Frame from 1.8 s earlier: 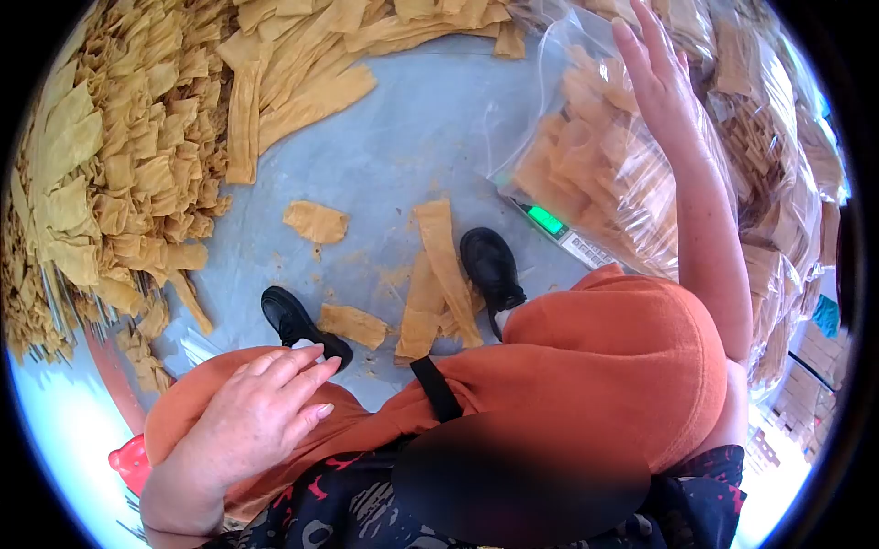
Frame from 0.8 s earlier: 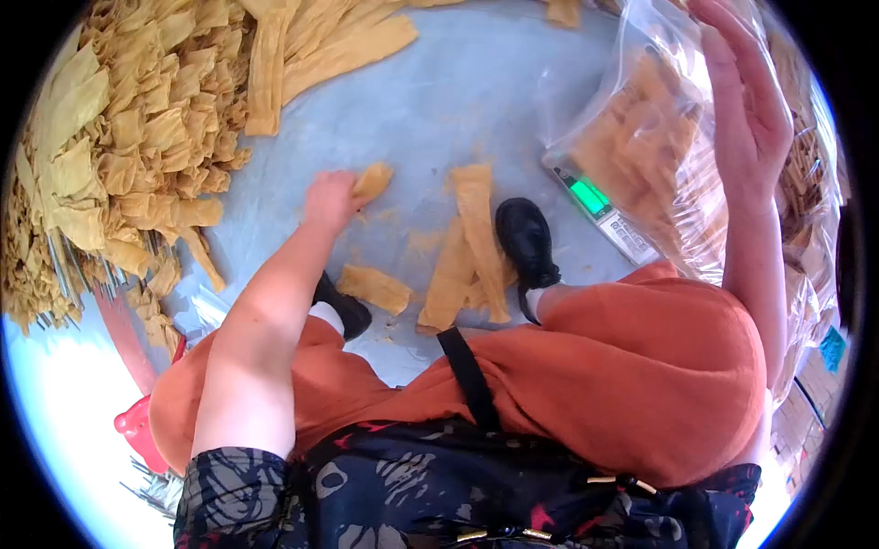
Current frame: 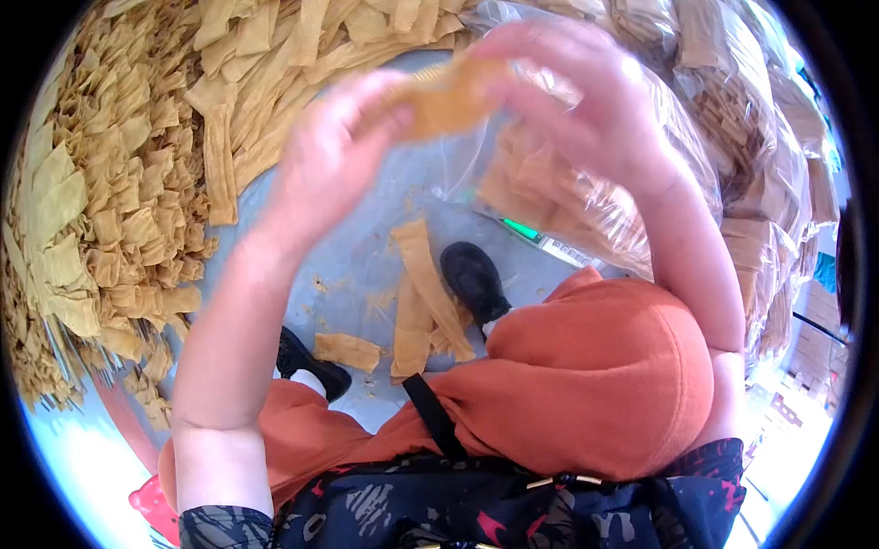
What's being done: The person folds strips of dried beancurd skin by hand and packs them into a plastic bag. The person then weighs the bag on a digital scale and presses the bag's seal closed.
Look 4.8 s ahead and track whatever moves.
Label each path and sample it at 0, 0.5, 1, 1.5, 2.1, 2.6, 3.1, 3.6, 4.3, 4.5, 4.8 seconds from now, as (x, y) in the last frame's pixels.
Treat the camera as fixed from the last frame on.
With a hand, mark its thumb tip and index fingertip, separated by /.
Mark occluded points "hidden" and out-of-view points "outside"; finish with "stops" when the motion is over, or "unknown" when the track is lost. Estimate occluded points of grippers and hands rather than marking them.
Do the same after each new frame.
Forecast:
short piece of dried beancurd skin: (442, 100) (503, 51) hidden hidden hidden hidden hidden hidden hidden hidden hidden
clear zip bag of beancurd skin: (577, 172) (579, 146) (583, 143) (582, 146) (580, 145) (580, 146) (595, 147) (762, 341) (249, 402) (252, 410) (251, 392)
left hand: (414, 131)/(419, 101) (499, 42)/(498, 33) (563, 95)/(556, 85) (499, 59)/(514, 59) (405, 67)/(424, 67) (397, 16)/(450, 45) (512, 129)/(506, 127) unknown
right hand: (501, 98)/(487, 73) (635, 19)/(620, 14) (645, 24)/(629, 28) (640, 25)/(623, 30) (628, 21)/(613, 28) (640, 26)/(625, 31) (628, 36)/(622, 31) unknown

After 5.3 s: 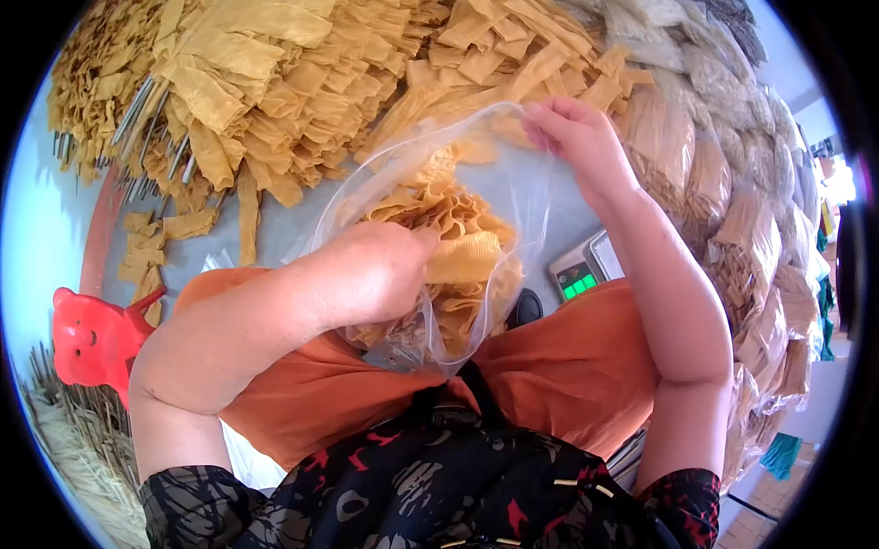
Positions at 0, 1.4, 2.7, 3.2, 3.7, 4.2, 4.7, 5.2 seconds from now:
clear zip bag of beancurd skin: (437, 240) (467, 263) (457, 264) (454, 273) (439, 273) (457, 217) (458, 196) (423, 213)
left hand: (414, 273)/(418, 251) (475, 282)/(476, 280) (482, 266)/(477, 260) (340, 277)/(331, 270) (302, 215)/(306, 235) (282, 144)/(286, 147) (327, 143)/(331, 150) (331, 140)/(343, 147)
right hand: (532, 109)/(528, 126) (537, 132)/(537, 152) (535, 124)/(530, 135) (539, 141)/(543, 148) (587, 269)/(590, 238) (638, 180)/(629, 159) (604, 142)/(602, 107) (486, 148)/(463, 126)

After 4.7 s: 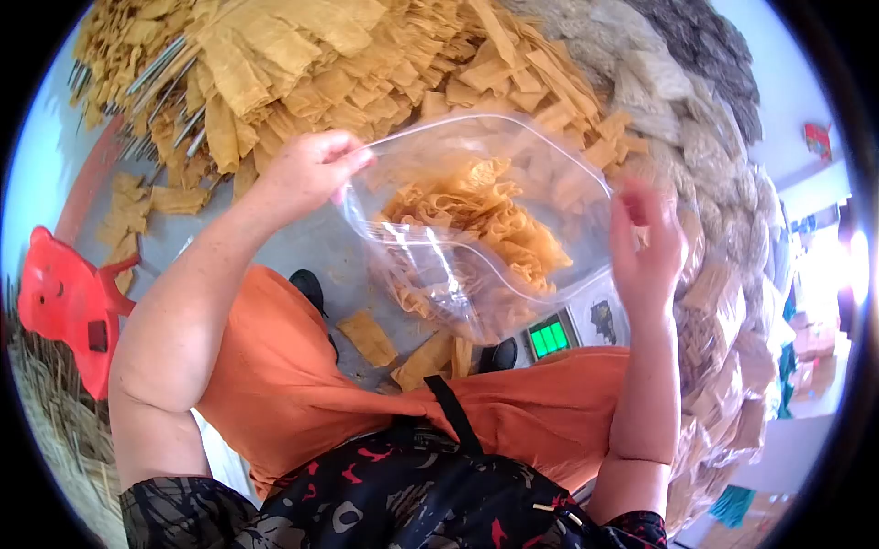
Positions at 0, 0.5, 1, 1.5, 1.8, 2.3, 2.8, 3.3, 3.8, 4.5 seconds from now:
clear zip bag of beancurd skin: (474, 233) (448, 244) (451, 248) (479, 249) (493, 255) (503, 252) (490, 235) (482, 240) (484, 242) (498, 245)
left hand: (367, 159)/(365, 165) (379, 158)/(383, 167) (399, 158)/(401, 164) (382, 137)/(386, 148) (380, 173)/(386, 156) (370, 165)/(374, 161) (321, 108)/(332, 112) (366, 189)/(371, 134) (372, 188)/(373, 150) (330, 143)/(340, 129)
right hand: (608, 211)/(613, 182) (498, 194)/(482, 170) (461, 196)/(453, 181) (591, 220)/(576, 199) (632, 303)/(636, 265) (616, 283)/(616, 274) (655, 255)/(640, 255) (633, 237)/(623, 243) (633, 235)/(621, 242) (649, 248)/(640, 246)

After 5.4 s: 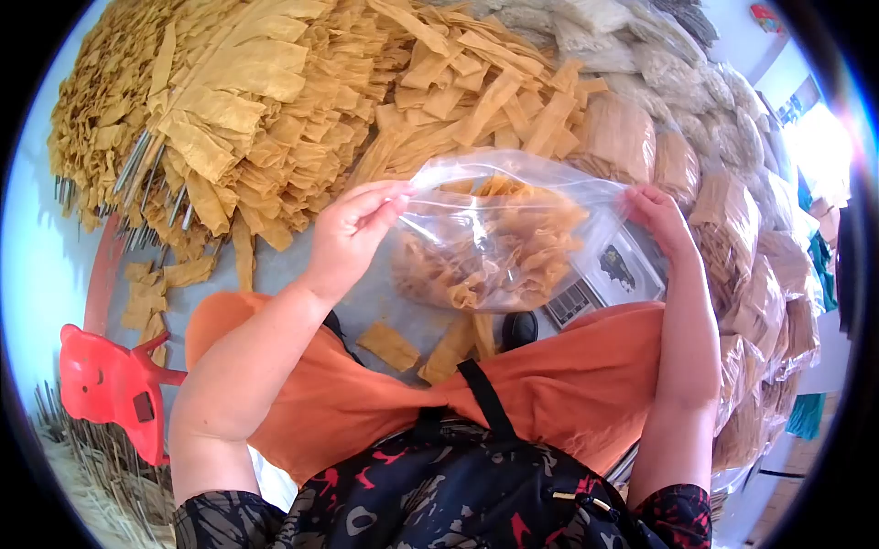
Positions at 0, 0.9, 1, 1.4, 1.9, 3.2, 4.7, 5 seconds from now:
clear zip bag of beancurd skin: (497, 233) (436, 237) (431, 244) (431, 234) (424, 241) (420, 238) (455, 233) (460, 235)
left hand: (402, 207)/(408, 191) (284, 171)/(292, 171) (289, 192)/(296, 192) (283, 190)/(294, 191) (257, 188)/(267, 192) (264, 193)/(273, 196) (492, 189)/(489, 186) (496, 189)/(493, 186)
right hand: (633, 189)/(624, 194) (573, 153)/(567, 174) (563, 167)/(555, 189) (574, 171)/(560, 179) (564, 170)/(560, 182) (567, 166)/(561, 171) (569, 167)/(560, 168) (565, 174)/(561, 171)

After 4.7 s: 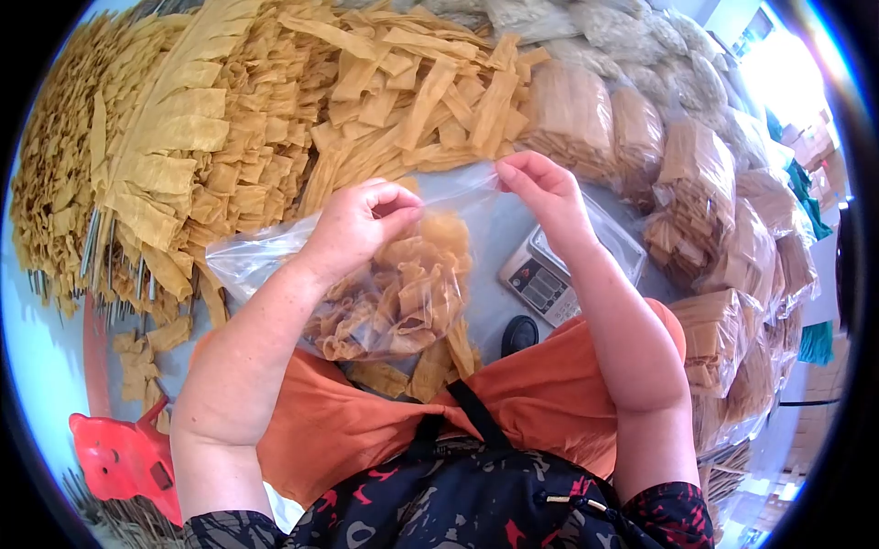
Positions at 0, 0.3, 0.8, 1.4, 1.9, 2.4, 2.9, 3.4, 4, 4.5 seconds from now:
left hand: (418, 217)/(417, 212) (422, 216)/(420, 211) (467, 198)/(462, 184) (472, 196)/(462, 187) (471, 197)/(464, 187) (480, 190)/(476, 180) (472, 194)/(470, 184) (447, 205)/(441, 194) stops
right hand: (504, 171)/(495, 172) (501, 180)/(496, 175) (500, 182)/(497, 177) (491, 186)/(494, 180) (499, 180)/(495, 178) (500, 186)/(494, 177) (499, 189)/(498, 185) (506, 189)/(501, 178) (499, 203)/(495, 187) (479, 204)/(478, 194)

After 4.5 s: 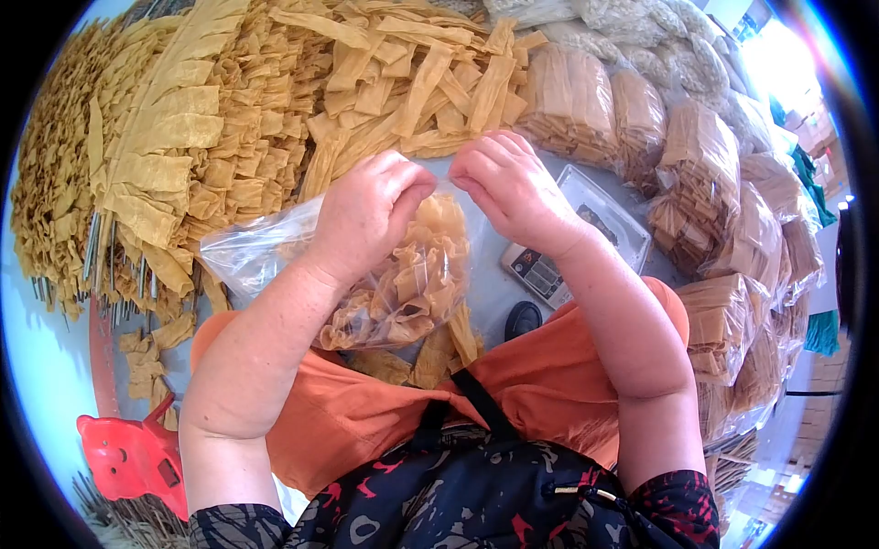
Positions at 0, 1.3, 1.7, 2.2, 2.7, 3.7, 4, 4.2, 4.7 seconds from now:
clear zip bag of beancurd skin: (387, 268) (392, 270) (392, 268) (388, 269) (376, 270) (353, 271) (348, 271) (347, 272) (363, 263)
left hand: (430, 191)/(426, 181) (471, 186)/(467, 172) (461, 187)/(460, 178) (422, 203)/(420, 195) (365, 222)/(365, 215) (271, 251)/(273, 243) (239, 266)/(239, 258) (215, 274)/(218, 267) (192, 244)/(192, 234)
right hand: (467, 184)/(466, 173) (500, 177)/(493, 171) (499, 173)/(496, 165) (503, 176)/(503, 172) (508, 171)/(507, 167) (509, 159)/(506, 163) stops

